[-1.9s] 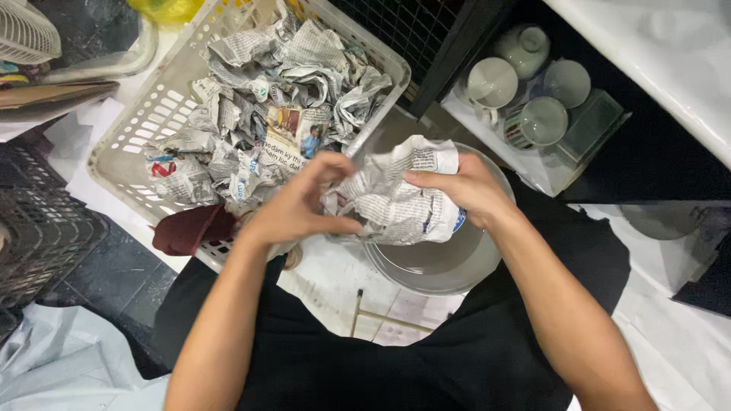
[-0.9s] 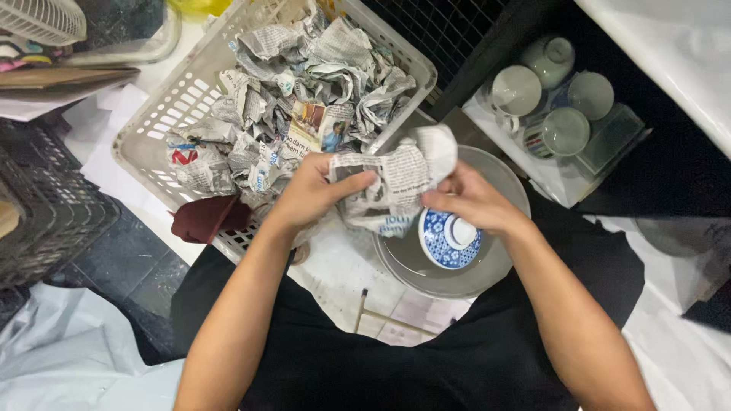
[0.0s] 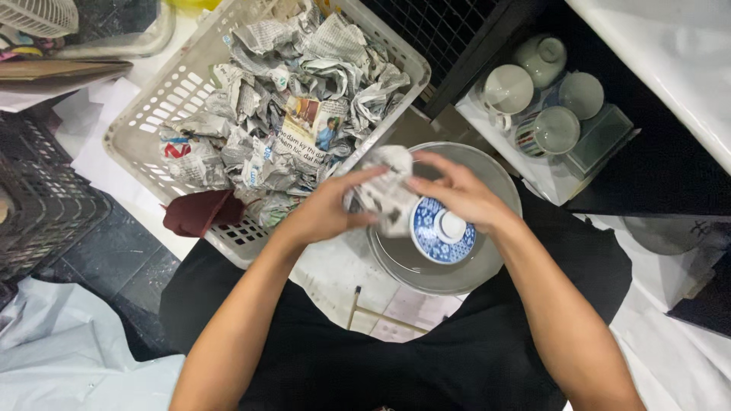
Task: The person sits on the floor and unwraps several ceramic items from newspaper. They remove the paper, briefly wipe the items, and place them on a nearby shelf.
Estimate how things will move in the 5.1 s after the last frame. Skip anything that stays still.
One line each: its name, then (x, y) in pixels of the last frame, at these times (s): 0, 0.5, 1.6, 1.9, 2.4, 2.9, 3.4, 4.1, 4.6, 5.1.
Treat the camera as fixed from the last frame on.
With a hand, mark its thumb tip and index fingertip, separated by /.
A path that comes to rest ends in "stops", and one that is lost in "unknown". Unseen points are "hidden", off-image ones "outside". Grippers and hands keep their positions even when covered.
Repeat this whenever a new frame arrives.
blue and white ceramic lid: (443, 229) (437, 234) (411, 227) (408, 233) (410, 229) (400, 242) (413, 252) (418, 196) (440, 157) outside
newspaper sheet with blue lettering: (387, 191) (382, 183) (385, 188) (384, 186) (377, 165) (394, 179) (385, 197) (365, 113) hidden hidden
left hand: (378, 226)/(391, 178) (371, 195)/(364, 183) (360, 193)/(381, 159) (370, 185)/(372, 154) (361, 168)/(354, 154) (384, 185)/(388, 172) (388, 199)/(387, 182) (365, 110)/(356, 95) (368, 113)/(357, 117) (653, 315)/(679, 294)
right hand: (413, 188)/(413, 163) (402, 219)/(395, 177) (407, 212)/(380, 190) (412, 201)/(389, 175) (424, 198)/(421, 144) (387, 199)/(388, 179) (391, 210)/(386, 206) (433, 157)/(412, 175) (481, 162)/(469, 153) outside

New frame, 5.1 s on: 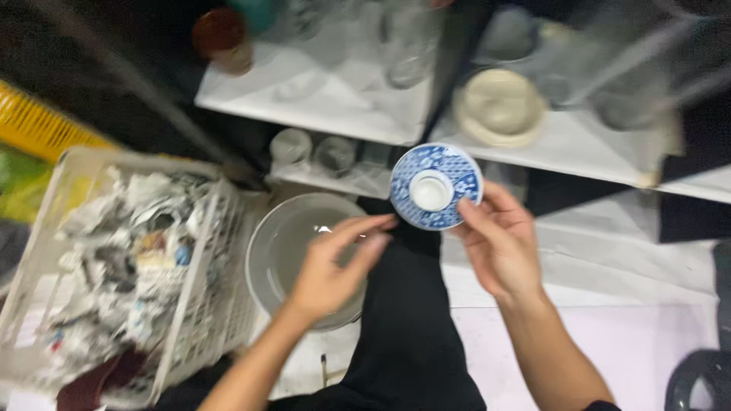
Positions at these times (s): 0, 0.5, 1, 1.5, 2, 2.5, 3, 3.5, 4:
blue and white ceramic lid: (435, 187) (504, 69) hidden hidden hidden hidden hidden hidden hidden
item wrapped in light blue newspaper: hidden hidden hidden hidden hidden hidden hidden (134, 318) (77, 319)
left hand: (375, 244)/(381, 219) (459, 290)/(468, 268) (314, 306)/(320, 288) (122, 322)/(110, 314) (202, 337)/(205, 332) (191, 346)/(199, 339) (167, 330)/(159, 320) (131, 325)/(96, 313) (81, 326)/(29, 316)
right hand: (464, 202)/(461, 180) (500, 108)/(498, 91) (466, 88)/(458, 75) (373, 177)/(372, 177) (166, 325)/(160, 327) (197, 294)/(205, 291) (181, 299)/(198, 282) (150, 298)/(156, 300) (98, 288)/(97, 307)

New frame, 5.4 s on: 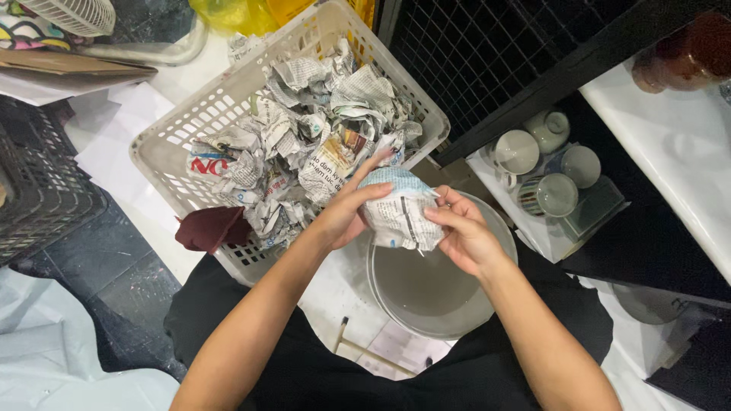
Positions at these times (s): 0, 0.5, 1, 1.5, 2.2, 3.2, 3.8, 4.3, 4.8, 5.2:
item wrapped in light blue newspaper: (400, 208) (408, 215) (408, 219) (410, 212) (413, 222) (398, 200) (416, 223) (416, 230) (426, 244) (425, 244)
small greenish newspaper scrap: hidden hidden (407, 207) (407, 208) (463, 174) (398, 139) (399, 128) stops
left hand: (386, 186)/(395, 162) (400, 219)/(407, 175) (415, 255)/(409, 175) (420, 251)/(413, 182) (420, 262)/(421, 191) (410, 239)/(396, 154) (420, 267)/(425, 176) (414, 269)/(424, 182) (411, 290)/(428, 195) (406, 286)/(420, 204)
right hand: (429, 211)/(435, 201) (453, 189)/(426, 193) (421, 209)/(410, 191) (421, 220)/(443, 164) (480, 169)/(477, 160) (412, 143)/(412, 140) (435, 230)/(429, 201) (452, 206)/(449, 182) (435, 176)/(433, 178) (436, 215)/(429, 201)

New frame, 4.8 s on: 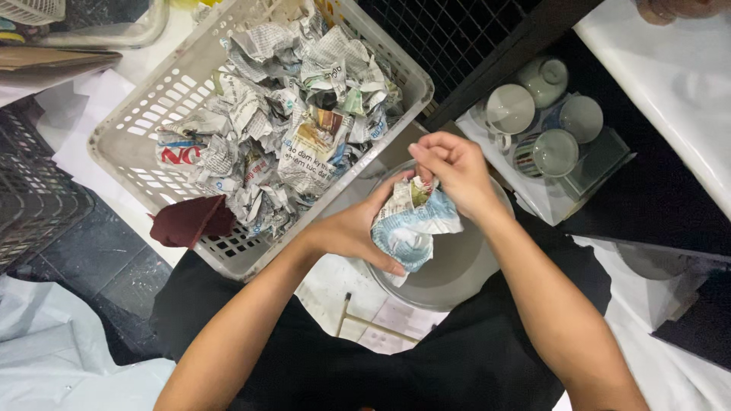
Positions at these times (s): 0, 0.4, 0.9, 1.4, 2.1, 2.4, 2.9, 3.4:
item wrapped in light blue newspaper: (411, 223) (409, 223) (403, 201) (411, 194) (386, 182) (390, 176) (393, 178) (368, 158)
left hand: (397, 274)/(410, 170) (392, 270)/(404, 180) (404, 261)/(401, 172) (410, 260)/(418, 185) (408, 244)/(402, 166) (405, 246)/(406, 180) (405, 253)/(408, 188) (385, 199)/(385, 157)
right hand: (416, 149)/(415, 151) (418, 192)/(410, 177) (420, 178)/(416, 154) (445, 156)/(419, 155) (423, 191)/(418, 180) (405, 212)/(402, 191) (404, 220)/(400, 203) (440, 164)/(441, 156)

